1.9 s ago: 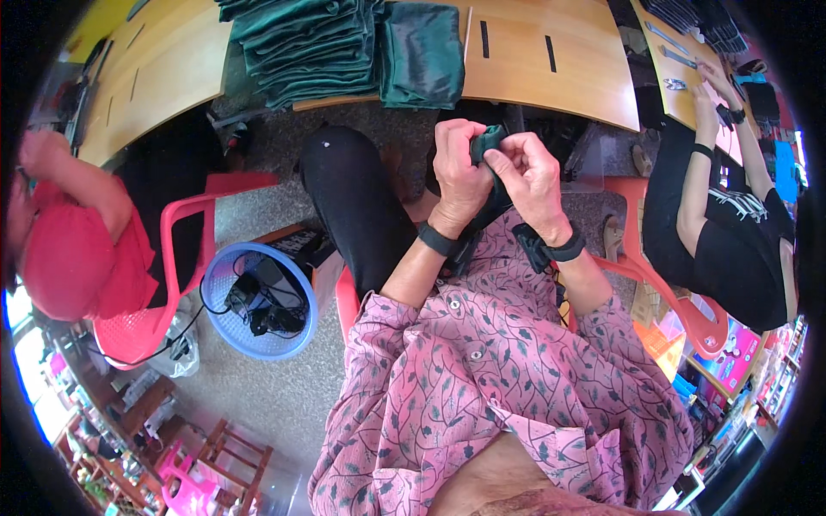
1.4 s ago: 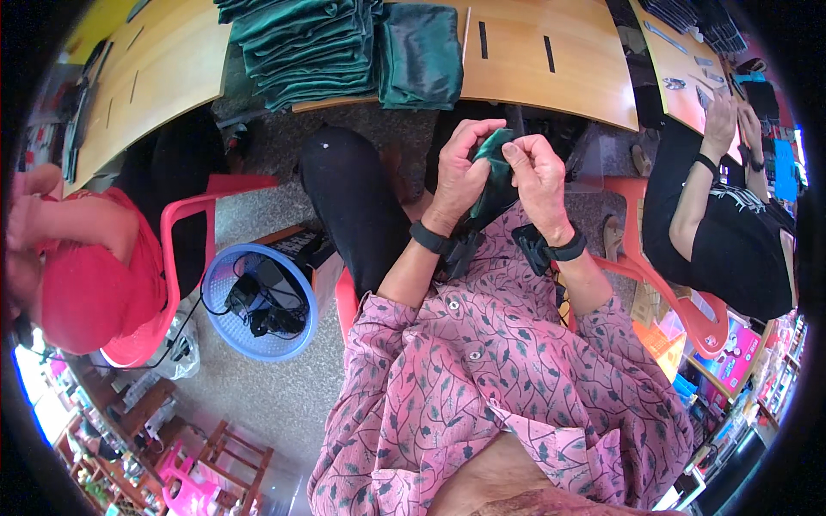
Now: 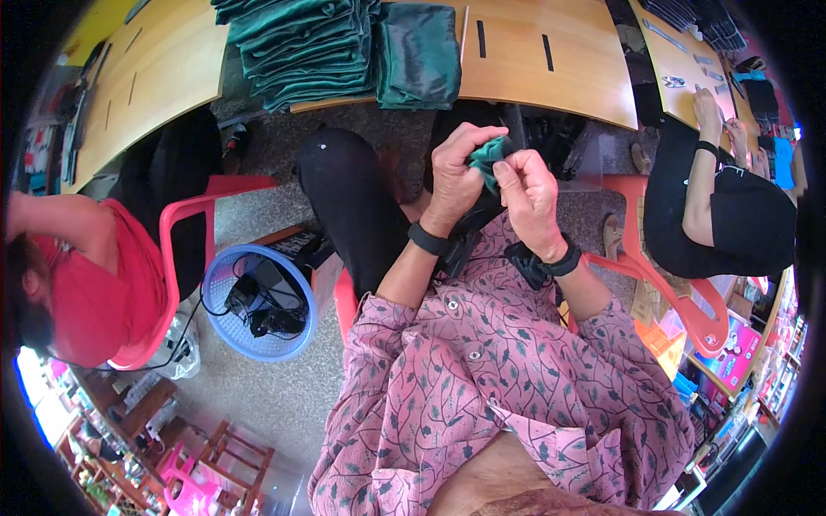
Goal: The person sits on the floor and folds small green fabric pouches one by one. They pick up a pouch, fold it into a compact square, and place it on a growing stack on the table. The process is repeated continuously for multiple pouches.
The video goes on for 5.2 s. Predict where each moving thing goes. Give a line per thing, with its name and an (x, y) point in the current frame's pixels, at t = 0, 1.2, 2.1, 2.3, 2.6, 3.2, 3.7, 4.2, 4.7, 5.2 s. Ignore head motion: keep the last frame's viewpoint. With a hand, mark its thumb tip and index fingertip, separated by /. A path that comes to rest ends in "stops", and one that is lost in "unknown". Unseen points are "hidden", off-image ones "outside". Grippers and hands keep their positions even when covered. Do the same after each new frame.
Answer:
dark green satin pouch: (488, 160) (481, 167) (482, 156) (481, 155) (470, 157) (491, 165) (481, 150) (469, 150) (467, 154) (464, 158)
left hand: (494, 154)/(501, 130) (486, 149)/(491, 128) (491, 146)/(490, 130) (487, 146)/(486, 132) (473, 137)/(478, 125) (499, 152)/(498, 135) (479, 151)/(480, 134) (495, 150)/(492, 133) (495, 150)/(492, 129) (488, 151)/(481, 140)
right hand: (497, 168)/(503, 173) (502, 155)/(504, 162) (492, 156)/(498, 168) (483, 172)/(491, 180) (505, 143)/(504, 149) (503, 130)/(510, 130) (493, 143)/(501, 139) (463, 177)/(471, 170) (463, 182)/(468, 175) (456, 191)/(462, 185)

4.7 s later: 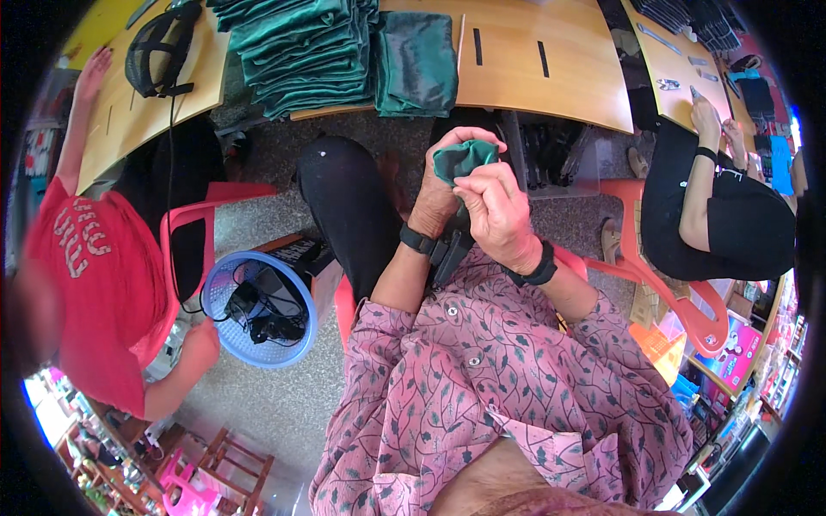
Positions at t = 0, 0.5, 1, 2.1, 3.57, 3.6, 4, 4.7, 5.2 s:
dark green satin pouch: (465, 161) (461, 166) (460, 163) (467, 165) (457, 163) (456, 165) (456, 168) (484, 175) (492, 170)
left hand: (492, 157)/(489, 136) (486, 158)/(479, 147) (489, 160)/(485, 140) (467, 140)/(468, 120) (463, 133)/(463, 119) (463, 134)/(465, 119) (462, 136)/(465, 122) (485, 145)/(491, 130) (492, 154)/(495, 136)
right hand: (461, 189)/(465, 182) (454, 198)/(460, 192) (459, 193)/(464, 182) (503, 156)/(505, 155) (484, 184)/(481, 167) (484, 184)/(482, 167) (483, 186)/(481, 167) (511, 132)/(512, 135) (519, 125)/(522, 126)

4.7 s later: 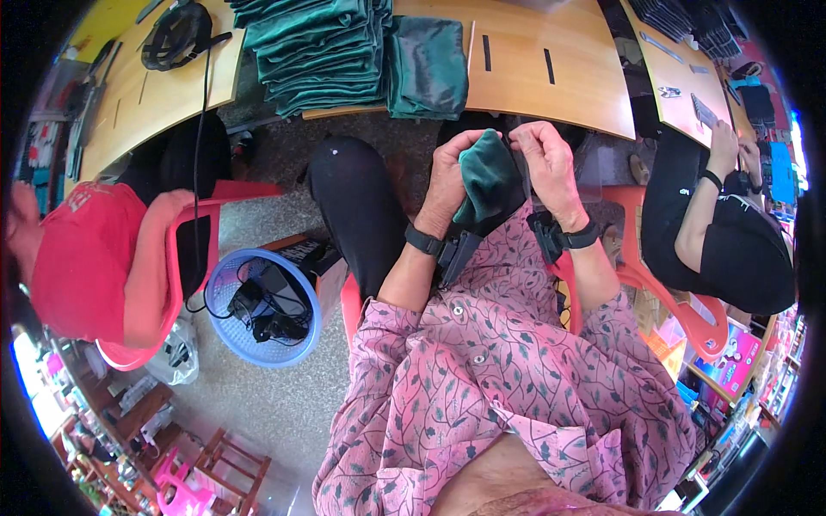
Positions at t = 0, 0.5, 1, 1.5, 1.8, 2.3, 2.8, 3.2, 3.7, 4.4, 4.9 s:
dark green satin pouch: (490, 178) (499, 173) (520, 148) (525, 125) (488, 90) (435, 62) (423, 58) (429, 67) stops
inside-out pale green pouch: hidden hidden hidden hidden hidden hidden hidden hidden outside (534, 129) (511, 164)
left hand: (491, 149)/(497, 134) (499, 158)/(501, 140) (497, 149)/(501, 144) (476, 134)/(484, 140) (448, 121)/(460, 127) (425, 100)/(437, 108) (418, 100)/(432, 116) (434, 112)/(438, 126) (419, 106)/(441, 123) (483, 152)/(497, 123) (504, 150)/(505, 135)
right hand: (517, 136)/(517, 140) (524, 130)/(528, 131) (552, 106)/(555, 109) (567, 78)/(569, 81) (515, 28)/(519, 28) (429, 0)/outside (410, 85)/(412, 38) outside outside (557, 104)/(543, 84) (546, 116)/(530, 110)

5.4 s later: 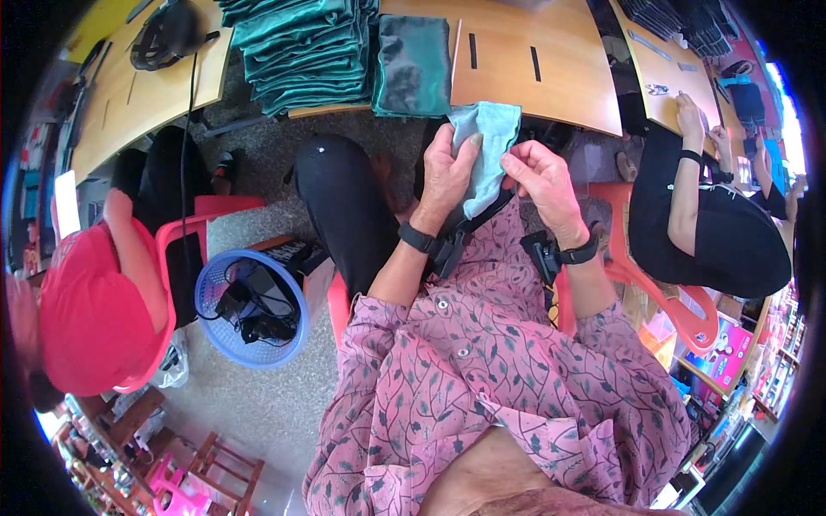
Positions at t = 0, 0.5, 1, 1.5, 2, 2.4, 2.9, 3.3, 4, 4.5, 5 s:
inside-out pale green pouch: (487, 152) (499, 160) (508, 154) (496, 152) (500, 153) (494, 153) (487, 149) (485, 153) (482, 153) (474, 155) (472, 152)
left hand: (478, 139)/(474, 131) (487, 147)/(475, 135) (514, 169)/(505, 168) (500, 158)/(497, 162) (495, 153)/(495, 157) (500, 157)/(491, 164) (480, 158)/(475, 153) (479, 166)/(475, 159) (476, 159)/(471, 146) (479, 160)/(476, 140) (473, 157)/(457, 137)
right hand: (507, 158)/(505, 160) (522, 155)/(513, 160) (520, 152)/(514, 155) (511, 158)/(507, 153) (515, 155)/(510, 156) (510, 158)/(510, 160) (494, 171)/(499, 168) (492, 176)/(498, 174) (492, 167)/(495, 163) (481, 169)/(489, 161) (489, 167)/(495, 160)

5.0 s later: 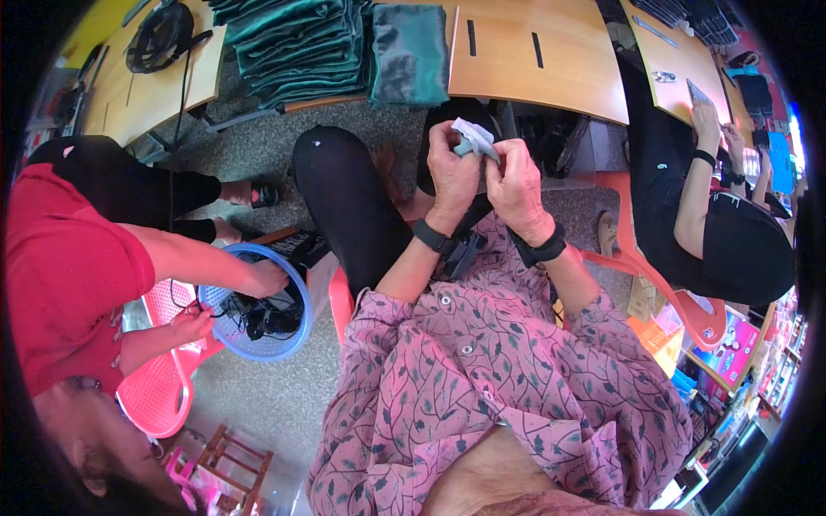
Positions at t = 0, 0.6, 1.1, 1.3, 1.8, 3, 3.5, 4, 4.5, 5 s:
inside-out pale green pouch: (474, 142) (481, 150) (490, 152) (491, 151) (495, 162) (491, 137) (491, 134) (494, 138) (488, 138) (492, 131)
left hand: (475, 147)/(458, 126) (473, 145)/(464, 129) (494, 153)/(485, 131) (497, 152)/(488, 129) (502, 165)/(509, 131) (492, 142)/(480, 110) (488, 137)/(482, 108) (502, 151)/(488, 112) (489, 141)/(473, 123) (481, 144)/(483, 130)
right hand: (492, 157)/(497, 150) (493, 154)/(492, 148) (507, 135)/(506, 135) (508, 133)/(506, 132) (501, 146)/(498, 145) (505, 148)/(509, 145) (506, 144)/(505, 146) (508, 145)/(506, 151) stops

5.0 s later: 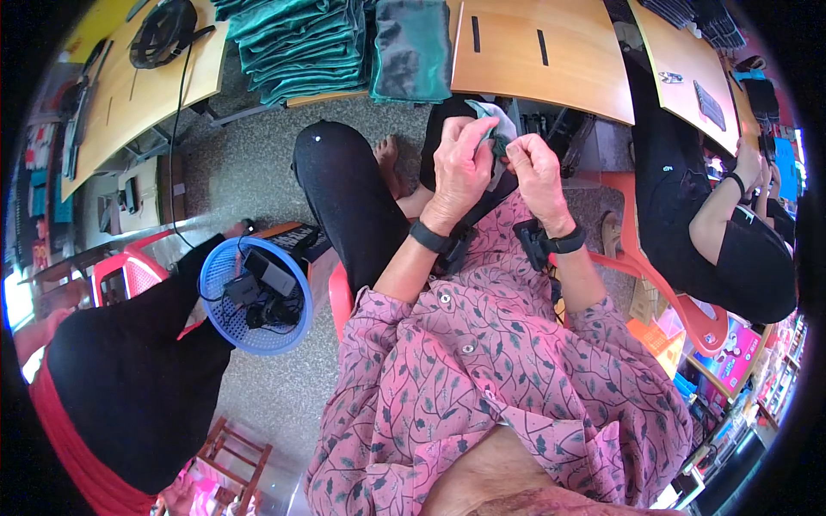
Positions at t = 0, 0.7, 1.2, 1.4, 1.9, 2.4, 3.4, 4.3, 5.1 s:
inside-out pale green pouch: (496, 129) (493, 146) (516, 156) (497, 152) (494, 144) (493, 147) (502, 150) (500, 148) (506, 132)
left hand: (485, 142)/(487, 127) (477, 142)/(478, 132) (503, 166)/(512, 163) (478, 136)/(490, 135) (493, 143)/(491, 137) (483, 143)/(478, 130) (492, 142)/(495, 139) (482, 134)/(484, 148) (490, 137)/(488, 144)
right hand: (509, 145)/(511, 152) (511, 147)/(512, 156) (521, 135)/(522, 139) (516, 136)/(518, 141) (507, 147)/(512, 141) (505, 147)/(511, 146) (516, 137)/(512, 138) (517, 134)/(514, 129) (525, 131)/(523, 132)

